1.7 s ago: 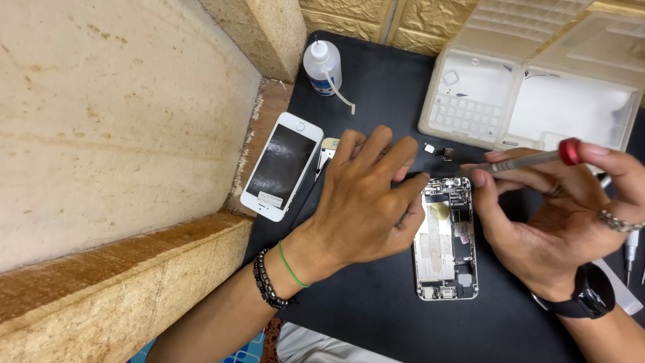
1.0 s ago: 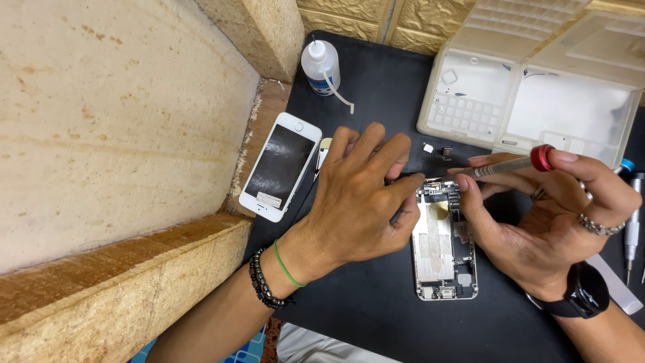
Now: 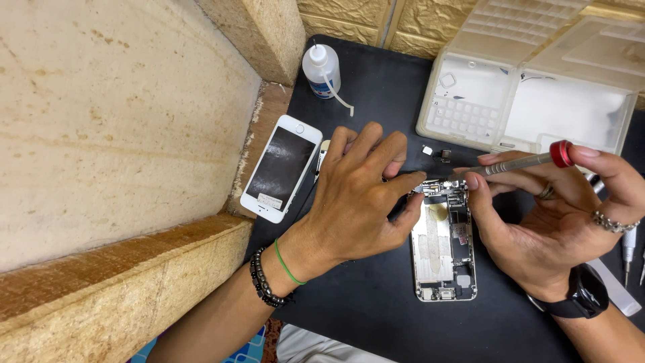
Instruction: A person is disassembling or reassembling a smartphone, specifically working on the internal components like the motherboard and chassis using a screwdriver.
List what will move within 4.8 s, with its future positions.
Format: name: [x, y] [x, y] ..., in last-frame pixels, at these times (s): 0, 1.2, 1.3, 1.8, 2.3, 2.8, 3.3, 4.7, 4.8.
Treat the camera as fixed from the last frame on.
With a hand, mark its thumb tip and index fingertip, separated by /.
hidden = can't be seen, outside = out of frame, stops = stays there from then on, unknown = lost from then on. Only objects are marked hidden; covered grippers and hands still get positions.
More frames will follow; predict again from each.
red-capped screwdriver: [512, 164] [528, 162] [528, 162] [518, 155] [532, 156] [504, 159] [499, 156] [454, 205] [453, 204]
left hand: [417, 187]/[407, 189] [403, 154]/[412, 161] [399, 155]/[412, 161] [376, 172]/[404, 157] [371, 167]/[396, 162] [422, 199]/[413, 194] [421, 196]/[404, 200] [378, 183]/[384, 192] [379, 186]/[384, 194]
right hand: [475, 163]/[569, 145] [482, 155]/[604, 150] [480, 156]/[601, 149] [474, 153]/[581, 143] [485, 152]/[600, 138] [471, 169]/[560, 142] [471, 173]/[556, 137] [440, 202]/[439, 190] [440, 202]/[438, 189]

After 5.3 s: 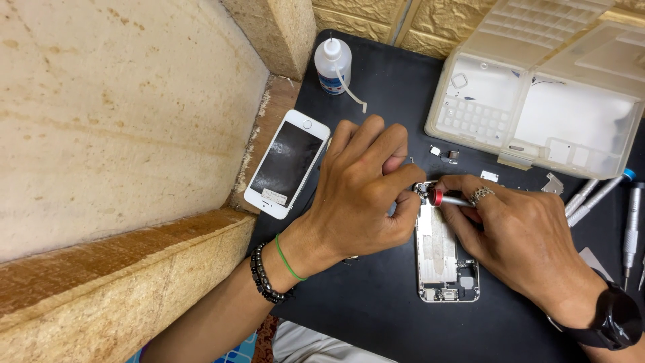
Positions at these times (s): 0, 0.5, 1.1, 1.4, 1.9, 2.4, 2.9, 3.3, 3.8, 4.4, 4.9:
red-capped screwdriver: [459, 203] [459, 200] [460, 196] [462, 198] [458, 200] [457, 196] [470, 198] [470, 205] [464, 206] [504, 191] [549, 178]
left hand: [393, 182]/[396, 191] [392, 185]/[395, 193] [402, 192]/[393, 203] [395, 190]/[389, 204] [391, 190]/[397, 201] [393, 187]/[394, 199] [389, 188]/[387, 201] [392, 194]/[394, 203] [394, 195]/[395, 205] [410, 196]/[415, 197] [432, 189]/[435, 190]
right hand: [445, 201]/[444, 184] [448, 205]/[445, 181] [448, 201]/[445, 183] [446, 204]/[442, 184] [439, 203]/[435, 181] [442, 201]/[433, 178] [440, 214]/[448, 190] [455, 206]/[470, 203] [455, 199]/[456, 184] [484, 187]/[481, 175] [508, 182]/[502, 149]

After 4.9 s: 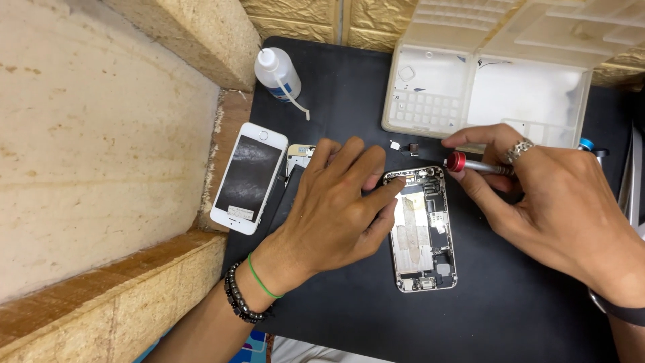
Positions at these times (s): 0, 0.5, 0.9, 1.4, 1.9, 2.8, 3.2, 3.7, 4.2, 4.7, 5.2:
red-capped screwdriver: [487, 167] [498, 131] [529, 175] [478, 210] [468, 209] [456, 222] stops
green-capped screwdriver: [542, 180] [542, 180] [542, 180] [542, 180] [542, 180] [542, 180] [542, 180] [542, 180] [542, 180] [550, 199] [549, 205]
blue-capped screwdriver: [554, 181] [554, 181] [554, 181] [554, 181] [554, 181] [554, 181] [554, 181] [560, 193] [562, 194] [572, 208] [574, 206]
left hand: [389, 187]/[392, 187] [390, 189]/[388, 196] [390, 186]/[385, 201] [400, 203]/[397, 198] [400, 209]/[400, 199] [404, 213]/[403, 202] [403, 195]/[406, 193] stops
right hand: [465, 170]/[456, 137] [494, 143]/[495, 104] [509, 151]/[531, 111] [471, 224]/[484, 176] [462, 217]/[479, 170] [548, 166]/[585, 177] [537, 167]/[572, 130] [558, 156]/[579, 178] [532, 181]/[603, 192] [536, 189]/[572, 145] [525, 204]/[572, 212]

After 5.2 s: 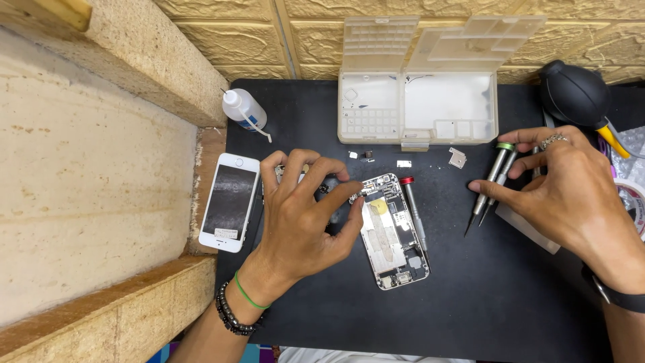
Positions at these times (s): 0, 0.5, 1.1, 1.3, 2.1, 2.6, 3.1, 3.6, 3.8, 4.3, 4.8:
green-capped screwdriver: [487, 187] [488, 192] [487, 187] [490, 183] [535, 160] [476, 162] [402, 151] [400, 160] [391, 160] [382, 167] [379, 169]
blue-capped screwdriver: [500, 183] [503, 178] [475, 180] [475, 180] [475, 180] [475, 180] hidden hidden hidden hidden hidden
left hand: [357, 192]/[358, 192] [332, 175]/[337, 180] [293, 170]/[309, 164] [298, 173]/[315, 163] [301, 173]/[319, 166] [275, 167]/[302, 167] [270, 179]/[303, 171] [289, 192]/[316, 181] [296, 193]/[321, 183] stops
right hand: [475, 190]/[513, 191] [478, 189]/[518, 200] [490, 171]/[506, 137] [493, 160]/[508, 129] [548, 127]/[566, 94] [500, 143]/[542, 110] [431, 119]/[467, 109] [428, 134]/[470, 125] [416, 138]/[460, 128] [408, 151]/[448, 142] [405, 155]/[443, 146]

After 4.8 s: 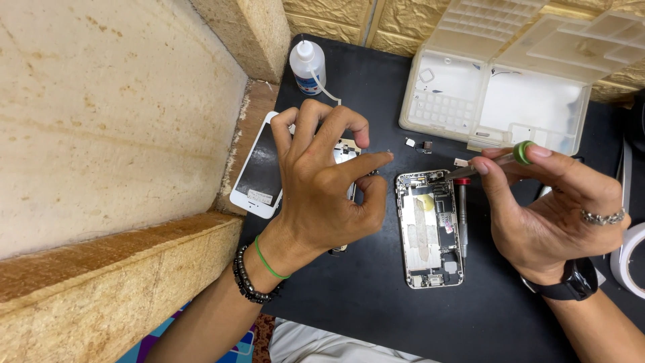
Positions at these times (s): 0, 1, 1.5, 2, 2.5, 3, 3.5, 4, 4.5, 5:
green-capped screwdriver: [484, 165] [473, 176] [476, 173] [480, 171] [486, 163] [484, 164] [482, 168] [480, 171] [485, 166] [499, 146]
right hand: [477, 155]/[535, 154] [444, 181]/[500, 171] [457, 181]/[514, 168] [456, 184]/[523, 160] [467, 172]/[534, 152] [465, 172]/[532, 149] [466, 175]/[528, 155] [455, 182]/[523, 164] [462, 177]/[532, 156] [475, 154]/[565, 127]

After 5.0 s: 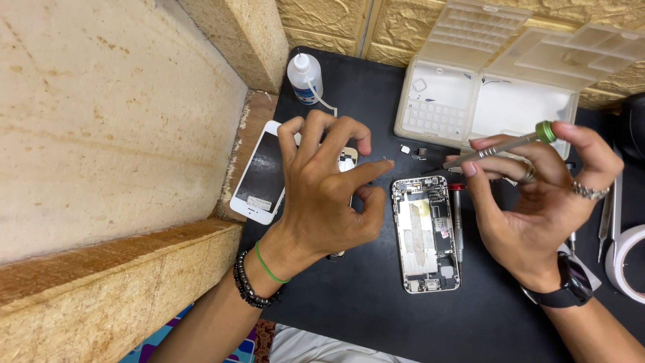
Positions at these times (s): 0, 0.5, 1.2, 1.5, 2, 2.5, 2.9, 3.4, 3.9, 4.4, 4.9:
green-capped screwdriver: [488, 151] [469, 143] [532, 140] [579, 145] [583, 194] [596, 188] stops
left hand: [358, 184]/[393, 173] [382, 209]/[399, 177] [379, 204]/[399, 177] [404, 205]/[394, 189] [404, 197]/[403, 186] [400, 197]/[399, 188] [397, 195]/[395, 192] [401, 196]/[401, 192] [398, 197]/[400, 195] [398, 186]/[408, 181] [384, 175]/[396, 176]
right hand: [466, 159]/[548, 132] [455, 155]/[524, 126] [502, 143]/[604, 116] [554, 150]/[568, 142] [568, 201]/[607, 145] [556, 199]/[602, 157] [468, 237]/[478, 206] [464, 228]/[476, 197] [475, 232]/[494, 210] [473, 195]/[493, 172] [467, 206]/[465, 182]

